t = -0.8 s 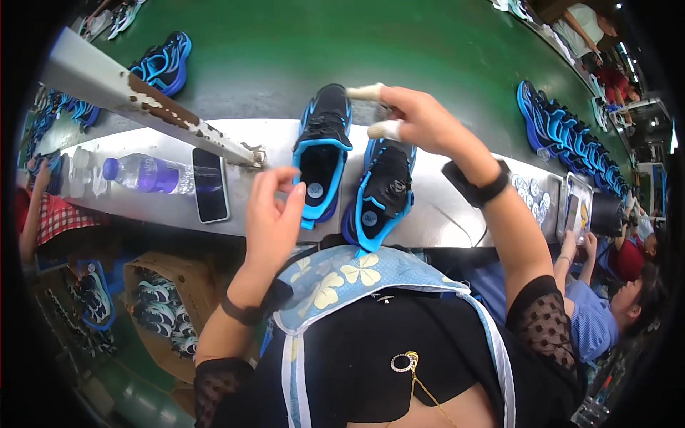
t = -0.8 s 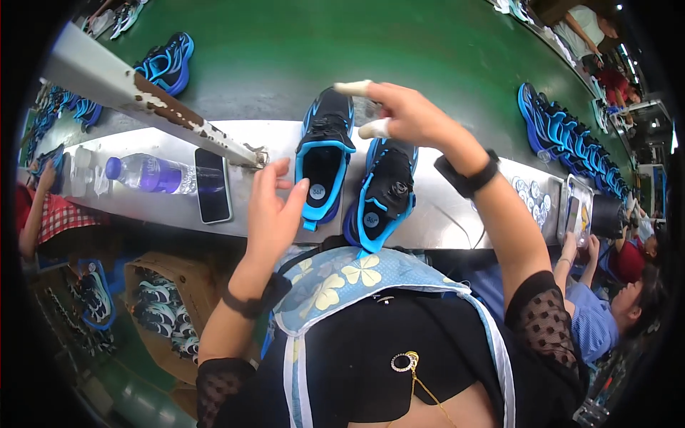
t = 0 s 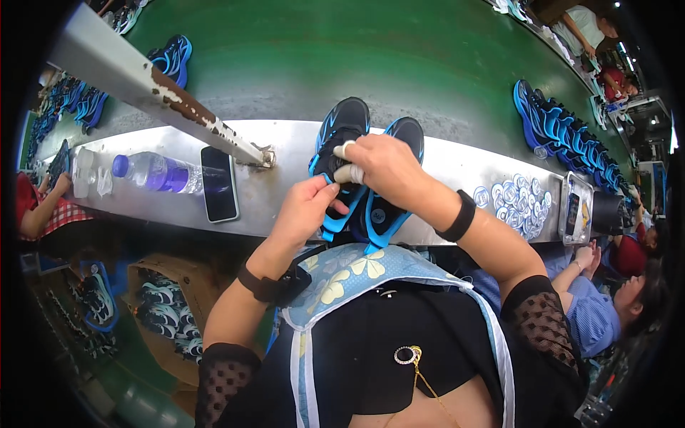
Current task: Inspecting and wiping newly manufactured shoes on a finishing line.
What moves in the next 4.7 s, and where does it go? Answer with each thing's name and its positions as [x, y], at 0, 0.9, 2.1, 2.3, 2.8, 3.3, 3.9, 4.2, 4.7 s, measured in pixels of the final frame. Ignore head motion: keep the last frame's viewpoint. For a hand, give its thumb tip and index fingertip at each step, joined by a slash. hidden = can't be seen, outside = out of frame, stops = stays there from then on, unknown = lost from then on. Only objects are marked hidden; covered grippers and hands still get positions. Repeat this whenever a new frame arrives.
black and blue sneaker: [338, 163] [350, 175] stops
left hand: [343, 185]/[347, 189] [362, 198]/[366, 182] [359, 195]/[358, 174] [360, 193]/[360, 170] [350, 196]/[359, 171] [363, 198]/[365, 165] [352, 203]/[362, 185] [361, 205]/[349, 173] [354, 204]/[365, 174]
right hand: [346, 172]/[342, 151] [408, 203]/[410, 176] [404, 203]/[410, 174] [404, 207]/[405, 175] [398, 163]/[395, 142] [375, 154]/[363, 130] stops

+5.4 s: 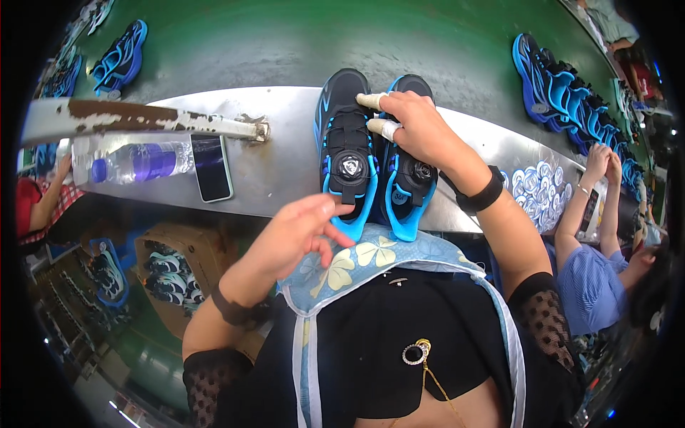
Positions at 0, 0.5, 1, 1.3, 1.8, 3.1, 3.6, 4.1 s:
black and blue sneaker: [347, 150] [339, 153] [345, 153] [344, 155] [347, 155] [358, 161] [358, 153] [363, 155]
left hand: [332, 196]/[347, 207] [324, 181]/[349, 185] [329, 176]/[352, 176] [331, 186]/[354, 184] [334, 181]/[357, 189] [318, 151]/[345, 132] [325, 163]/[340, 146] [328, 170]/[339, 158]
right hand: [375, 125]/[362, 96] [359, 154]/[346, 126] [342, 181]/[335, 157] [360, 184]/[343, 156] [392, 125]/[365, 98] [375, 133]/[345, 111] [372, 95]/[353, 87] [372, 111]/[354, 96]

